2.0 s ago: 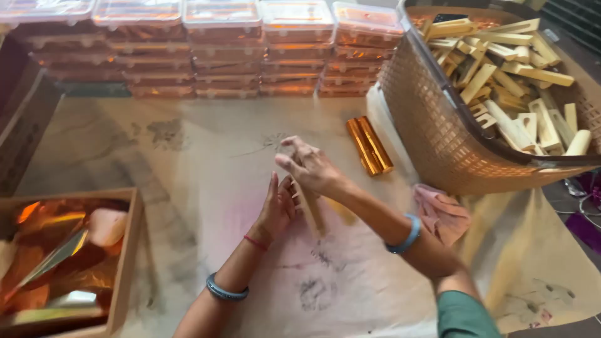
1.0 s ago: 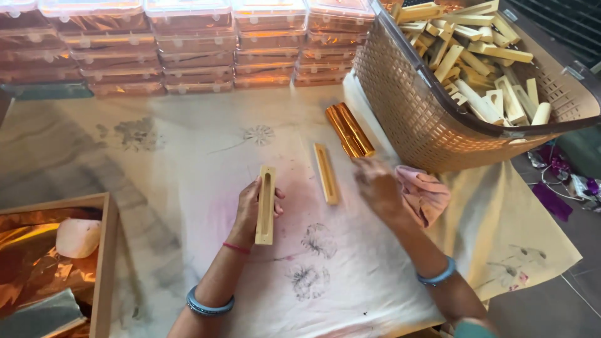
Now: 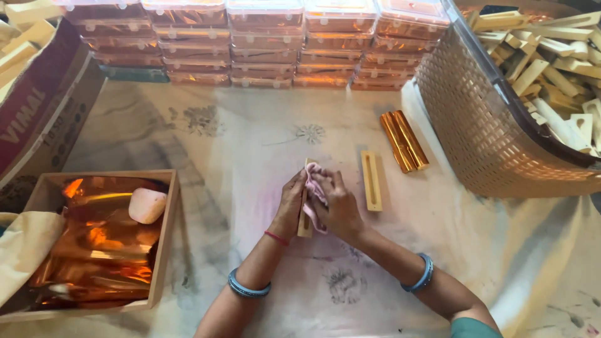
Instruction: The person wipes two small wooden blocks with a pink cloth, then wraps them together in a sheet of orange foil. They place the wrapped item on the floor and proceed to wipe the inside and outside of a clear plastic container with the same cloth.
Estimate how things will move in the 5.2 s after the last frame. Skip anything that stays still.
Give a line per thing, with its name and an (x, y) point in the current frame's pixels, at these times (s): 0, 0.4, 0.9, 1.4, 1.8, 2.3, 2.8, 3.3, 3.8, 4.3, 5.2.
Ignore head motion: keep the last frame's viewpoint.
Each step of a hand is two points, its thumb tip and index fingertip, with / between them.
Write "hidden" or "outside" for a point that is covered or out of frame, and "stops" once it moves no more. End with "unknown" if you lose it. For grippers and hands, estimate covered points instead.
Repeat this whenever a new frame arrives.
slotted wooden block: (306, 200) (307, 198) (310, 190) (305, 184) (325, 202) (315, 195) (294, 181) (315, 198) (318, 192) (310, 176) (321, 183)
pink cloth: (316, 194) (323, 201) (331, 207) (316, 233) (355, 179) (339, 189) (311, 245) (332, 198) (338, 189) (322, 215) (338, 194)
left hand: (304, 170)/(316, 167) (308, 169)/(320, 165) (316, 174)/(317, 160) (296, 170)/(315, 178) (331, 180)/(339, 165) (321, 175)/(328, 159) (281, 162)/(291, 150) (309, 175)/(330, 174) (320, 181)/(324, 162) (305, 172)/(304, 153) (316, 181)/(330, 181)
right hand: (311, 193)/(315, 172) (316, 203)/(314, 199) (328, 202)/(319, 184) (308, 236)/(303, 223) (348, 178)/(350, 159) (336, 185)/(331, 176) (311, 236)/(304, 231) (320, 201)/(321, 189) (333, 190)/(328, 177) (318, 217)/(312, 214) (332, 185)/(334, 160)

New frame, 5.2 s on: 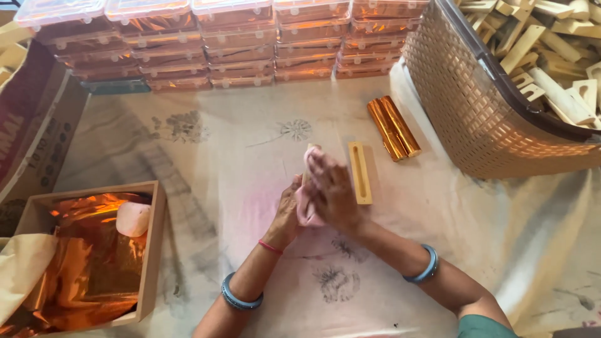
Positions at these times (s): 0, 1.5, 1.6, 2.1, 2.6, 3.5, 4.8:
slotted wooden block: (307, 178) (291, 194) (295, 201) (305, 208) (276, 187) (282, 189) (277, 187)
pink cloth: (310, 191) (298, 206) (303, 203) (330, 171) (289, 236) (304, 243) (292, 249)
left hand: (300, 177)/(317, 176) (276, 169)/(290, 170) (278, 169)/(297, 168) (317, 184)/(315, 169) (271, 165)/(274, 158) (281, 166)/(289, 156) (266, 163)/(281, 164)
right hand: (312, 181)/(312, 156) (292, 216)/(301, 176) (298, 210)/(301, 177) (336, 164)/(336, 149) (290, 237)/(276, 224) (300, 232)/(284, 210) (291, 239)/(285, 213)

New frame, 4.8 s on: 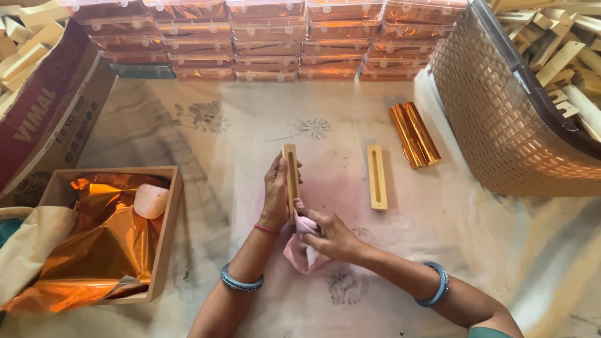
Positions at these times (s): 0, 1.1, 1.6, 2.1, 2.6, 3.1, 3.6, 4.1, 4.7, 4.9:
slotted wooden block: (292, 183) (262, 177) stops
slotted wooden block: (377, 177) (367, 172) (347, 177) (333, 183) (336, 183) (338, 183) (339, 181) (324, 184) (335, 171) (331, 176)
pink cloth: (303, 245) (385, 147) (327, 207) (348, 192) (373, 189) (330, 184) (369, 179) (335, 180) (321, 199) (353, 183)
left hand: (283, 158)/(296, 160) (365, 198)/(357, 169) (318, 192)/(315, 185) (322, 194)/(318, 182) (317, 194)/(317, 180) (327, 193)/(317, 185) (323, 195)/(316, 183) (325, 190)/(323, 174) (304, 174)/(321, 174) (325, 185)/(321, 172)
right hand: (303, 235)/(298, 209) (390, 142)/(390, 129) (328, 205)/(316, 191) (347, 191)/(342, 178) (369, 185)/(358, 176) (338, 189)/(322, 175) (371, 173)/(360, 170) (346, 187)/(334, 178) (321, 207)/(311, 182) (359, 177)/(355, 156)

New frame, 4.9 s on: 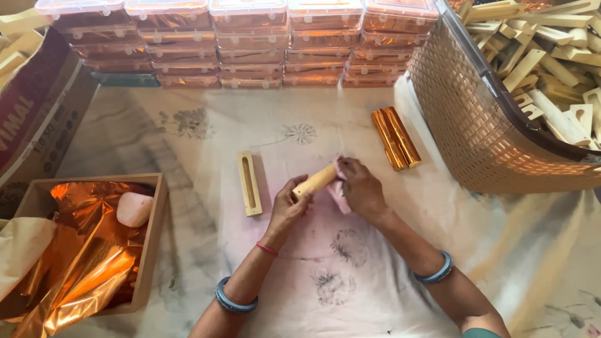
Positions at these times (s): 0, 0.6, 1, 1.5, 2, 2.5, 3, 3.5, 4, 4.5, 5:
slotted wooden block: (317, 180) (315, 175) (316, 165) (318, 183) (287, 177) (303, 199) (300, 196) (293, 180) (298, 188) (285, 178) (299, 174)
pink cloth: (339, 187) (319, 197) (322, 190) (335, 183) (314, 222) (311, 185) (307, 178) (292, 215) (313, 174) (303, 198) (290, 211)
left hand: (312, 190)/(308, 177) (294, 181)/(303, 174) (317, 202)/(306, 169) (313, 196)/(316, 181) (285, 174)/(298, 171) (300, 179)/(312, 172) (300, 179)/(310, 170) (287, 170)/(293, 160) (300, 175)/(310, 164) (279, 167)/(284, 155) (285, 175)/(301, 172)
right hand: (345, 181)/(340, 161) (326, 194)/(310, 180) (326, 187)/(324, 164) (338, 178)/(334, 162) (310, 211)/(307, 197) (311, 175)/(315, 150) (312, 178)/(311, 156) (296, 215)/(302, 217) (317, 180)/(309, 171) (296, 221)/(295, 222) (298, 206)/(290, 197)

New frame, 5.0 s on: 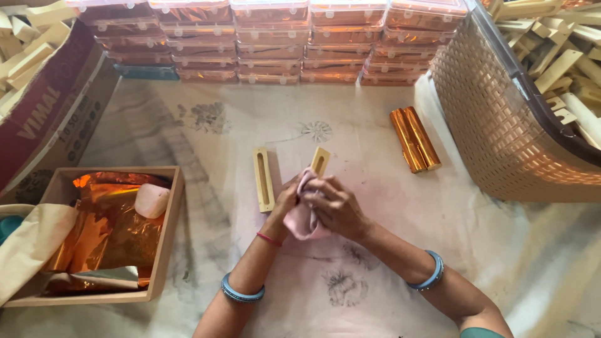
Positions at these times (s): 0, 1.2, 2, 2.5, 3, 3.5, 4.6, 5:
slotted wooden block: (315, 173) (309, 188) (290, 176) (290, 176) (322, 205) (315, 183) (316, 178) (327, 176)
pink cloth: (304, 209) (325, 180) (304, 217) (304, 221) (330, 162) (314, 174) (320, 197) (352, 175)
left hand: (300, 173)/(316, 171) (310, 174)/(319, 161) (279, 165)/(294, 163) (281, 166)/(294, 170) (319, 180)/(339, 187) (301, 170)/(323, 171) (300, 173)/(316, 168) (335, 199)/(314, 169)
right hand: (312, 204)/(304, 196) (331, 181)/(321, 168) (315, 209)/(308, 202) (312, 225)/(302, 224) (328, 183)/(323, 162) (303, 210)/(307, 171) (322, 204)/(317, 201) (354, 161)/(355, 154)

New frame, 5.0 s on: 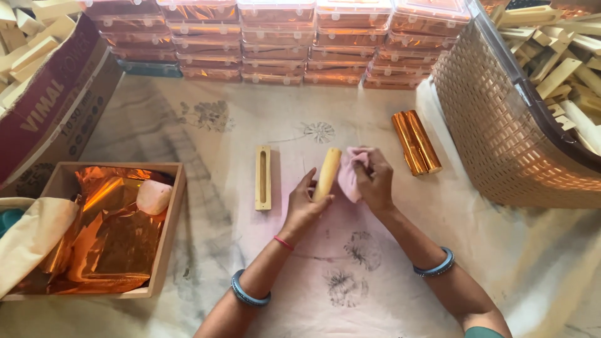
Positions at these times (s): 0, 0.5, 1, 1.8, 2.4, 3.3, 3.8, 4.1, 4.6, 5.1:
slotted wooden block: (263, 177) (263, 177) (263, 177) (263, 177) (263, 177) (263, 177) (263, 177) (263, 177) (277, 168) (312, 167)
slotted wooden block: (327, 175) (324, 186) (334, 175) (327, 184) (331, 187) (344, 188) (343, 201) (348, 201) (339, 206) (350, 167)
pink cloth: (352, 174) (329, 165) (307, 188) (340, 158) (357, 173) (323, 203) (381, 199) (448, 225) (472, 231) (472, 231)
left hand: (334, 197)/(314, 167) (321, 203)/(306, 162) (290, 168)/(318, 169) (320, 201)/(313, 163) (322, 204)/(314, 193) (318, 195)/(316, 194) (331, 212)/(324, 199) (327, 197)/(316, 180) (276, 179)/(262, 171) (303, 155)/(320, 160)
right hand: (354, 160)/(355, 153) (333, 177)/(334, 163) (315, 207)/(307, 186) (340, 173)/(338, 160) (356, 184)/(357, 169) (330, 212)/(322, 202) (384, 201)/(381, 189) (444, 230)/(444, 213) (348, 208)/(342, 190) (351, 173)/(352, 152)

